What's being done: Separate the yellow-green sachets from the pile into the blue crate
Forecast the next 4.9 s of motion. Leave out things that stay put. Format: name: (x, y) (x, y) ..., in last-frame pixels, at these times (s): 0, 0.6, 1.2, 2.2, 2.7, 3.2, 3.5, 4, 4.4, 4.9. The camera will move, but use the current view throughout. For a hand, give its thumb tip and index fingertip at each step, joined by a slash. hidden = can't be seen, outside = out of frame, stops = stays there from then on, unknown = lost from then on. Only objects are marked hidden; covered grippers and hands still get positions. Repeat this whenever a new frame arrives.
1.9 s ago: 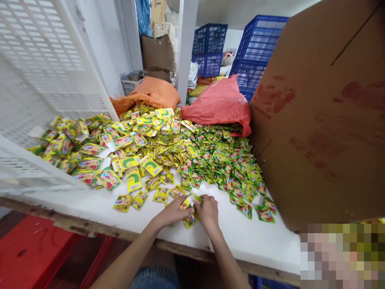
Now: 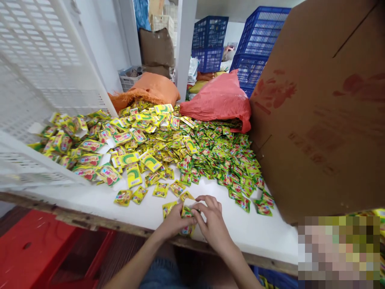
small yellow-green carton: (151, 163) (151, 163) (151, 163) (151, 163) (151, 163) (150, 162) (150, 161) (163, 204) (173, 212) (179, 212)
bunch of yellow and green sachets: hidden hidden hidden hidden hidden hidden hidden (197, 182) (186, 180) (197, 195)
left hand: (197, 221)/(196, 207) (189, 215)/(189, 207) (187, 212)/(190, 210) (186, 213)/(187, 204) (187, 214)/(188, 203) (159, 162)/(151, 157) (157, 169)/(155, 160) (169, 193)/(171, 187) (183, 204)/(186, 196) (187, 203)/(188, 201)
right hand: (196, 209)/(192, 210) (195, 214)/(192, 208) (193, 216)/(190, 213) (195, 214)/(191, 211) (196, 216)/(190, 210) (234, 236)/(231, 228) (195, 187)/(194, 187) (193, 182)/(193, 181) (184, 183)/(185, 176) (199, 196)/(200, 191)

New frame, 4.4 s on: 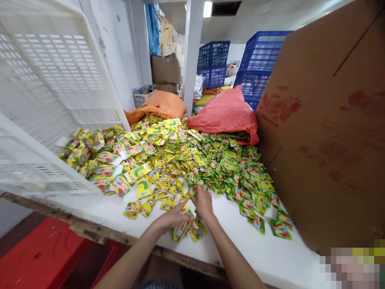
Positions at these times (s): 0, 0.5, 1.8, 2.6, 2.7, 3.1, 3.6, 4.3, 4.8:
small yellow-green carton: (182, 226) (188, 226) (198, 234) (200, 238) (200, 237) (198, 239) (197, 240) (194, 239) hidden
bunch of yellow and green sachets: (194, 192) (206, 209) (203, 218) hidden hidden hidden hidden hidden hidden
left hand: (192, 218)/(195, 209) (196, 216)/(196, 215) (209, 238)/(206, 216) (208, 234)/(207, 223) (208, 234)/(206, 222) (197, 233)/(198, 229) (197, 233)/(201, 227) (198, 234)/(202, 227) (153, 188)/(143, 179)
right hand: (192, 195)/(193, 188) (207, 210)/(208, 205) (209, 224)/(203, 220) (209, 230)/(206, 221) (212, 231)/(211, 224) (208, 231)/(203, 230) (206, 235)/(201, 229) (207, 234)/(201, 231) (262, 272)/(257, 258)

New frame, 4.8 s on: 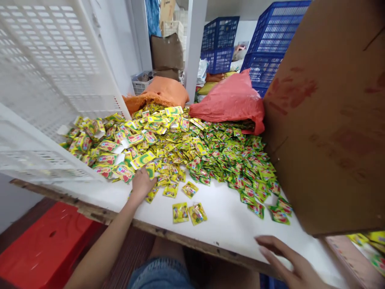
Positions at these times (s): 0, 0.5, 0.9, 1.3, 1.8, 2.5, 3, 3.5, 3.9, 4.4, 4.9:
small yellow-green carton: (149, 171) (160, 188) (166, 197) (173, 202) (179, 206) (179, 207) (197, 216) (199, 220) (205, 226) (208, 224) (215, 224)
green sachet: hidden hidden (202, 187) (212, 199) (204, 203) (201, 228) (213, 195) (203, 203) hidden hidden hidden
yellow sachet: (197, 214) (197, 214) (197, 214) (197, 214) (197, 214) (204, 234) (210, 200) hidden hidden hidden hidden
left hand: (155, 177)/(145, 168) (158, 188)/(158, 180) (169, 193)/(170, 190) (178, 200)/(179, 193) (184, 205)/(185, 198) (184, 203)/(186, 200) (204, 221)/(200, 219) (208, 224)/(205, 224) (215, 223)/(215, 209) (207, 219)/(205, 206) (209, 215)/(212, 210)
right hand: (261, 255)/(257, 243) (207, 182)/(205, 177) (206, 193)/(205, 193) (212, 201)/(214, 198) (204, 206)/(204, 206) (203, 229)/(198, 220) (213, 198)/(212, 196) (208, 208)/(202, 202) (211, 213)/(209, 215) (216, 217)/(215, 213) (218, 215)/(215, 210)

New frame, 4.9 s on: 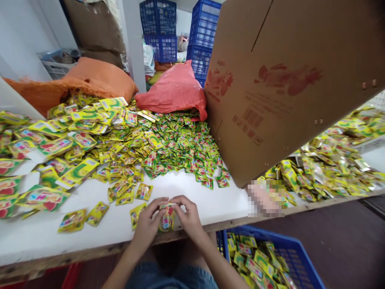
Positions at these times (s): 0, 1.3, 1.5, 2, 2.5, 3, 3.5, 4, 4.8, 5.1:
small yellow-green carton: (168, 218) (247, 235) hidden hidden hidden hidden hidden hidden hidden hidden
small yellow-green carton: (81, 171) (81, 171) (81, 171) (80, 172) (108, 189) (148, 224) (125, 211) (127, 217) (130, 223) (131, 225)
yellow sachet: (138, 215) (138, 215) (138, 215) (138, 215) (138, 215) (138, 215) (138, 215) (137, 229) (139, 234) hidden
green sachet: hidden hidden hidden hidden hidden hidden (207, 188) (149, 216) (147, 224) (148, 227)
left hand: (165, 210)/(168, 203) (137, 203)/(136, 195) (144, 213)/(141, 198) (91, 175)/(77, 164) (119, 192)/(104, 176) (152, 219)/(160, 214) (131, 209)/(134, 205) (133, 217)/(135, 212) (136, 222)/(139, 215) (138, 228)/(142, 217)
right hand: (173, 206)/(170, 202) (241, 216)/(240, 218) (223, 217)/(222, 213) (164, 214)/(162, 212) (155, 200)/(154, 197) (154, 215)/(154, 204) (206, 189)/(209, 184) (143, 214)/(152, 214) (149, 227)/(151, 221) (149, 226)/(146, 222)

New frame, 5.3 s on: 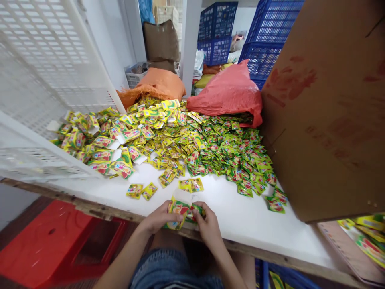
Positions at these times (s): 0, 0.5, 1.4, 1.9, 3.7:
small yellow-green carton: (178, 214) (193, 214) (197, 208) (198, 210) (209, 215)
green sachet: (196, 212) (210, 207) (206, 199) (205, 204) hidden
left hand: (183, 218)/(186, 207) (202, 217)/(202, 208) (207, 218)/(203, 217) (208, 220)/(206, 218) unknown
right hand: (195, 208)/(193, 206) (205, 204)/(204, 205) (209, 201)/(204, 198) (206, 204)/(201, 204) (208, 206)/(206, 200)

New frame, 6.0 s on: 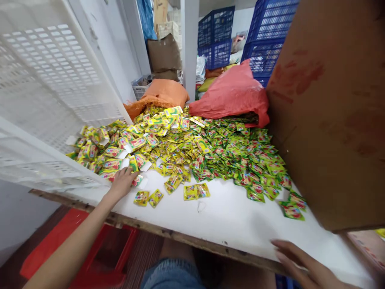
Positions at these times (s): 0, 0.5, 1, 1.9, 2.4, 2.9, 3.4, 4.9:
small yellow-green carton: (129, 177) (178, 195) (181, 206) (207, 225) (223, 222) (228, 228) (224, 220) (225, 225)
yellow sachet: (203, 191) (202, 192) (290, 204) (253, 236) (245, 216) (243, 213) (235, 210) hidden
left hand: (131, 181)/(139, 173) (187, 198)/(180, 187) (190, 203)/(185, 194) (217, 219)/(215, 214) (237, 227)/(232, 216) (239, 229)/(236, 219) (237, 231)/(234, 226) (229, 225)/(218, 205)
right hand: (275, 247)/(271, 239) (206, 199)/(199, 186) (281, 201)/(278, 200) (258, 244)/(256, 228) (247, 221)/(247, 215) (253, 215)/(247, 216) (236, 211)/(231, 209) (289, 249)/(290, 234)

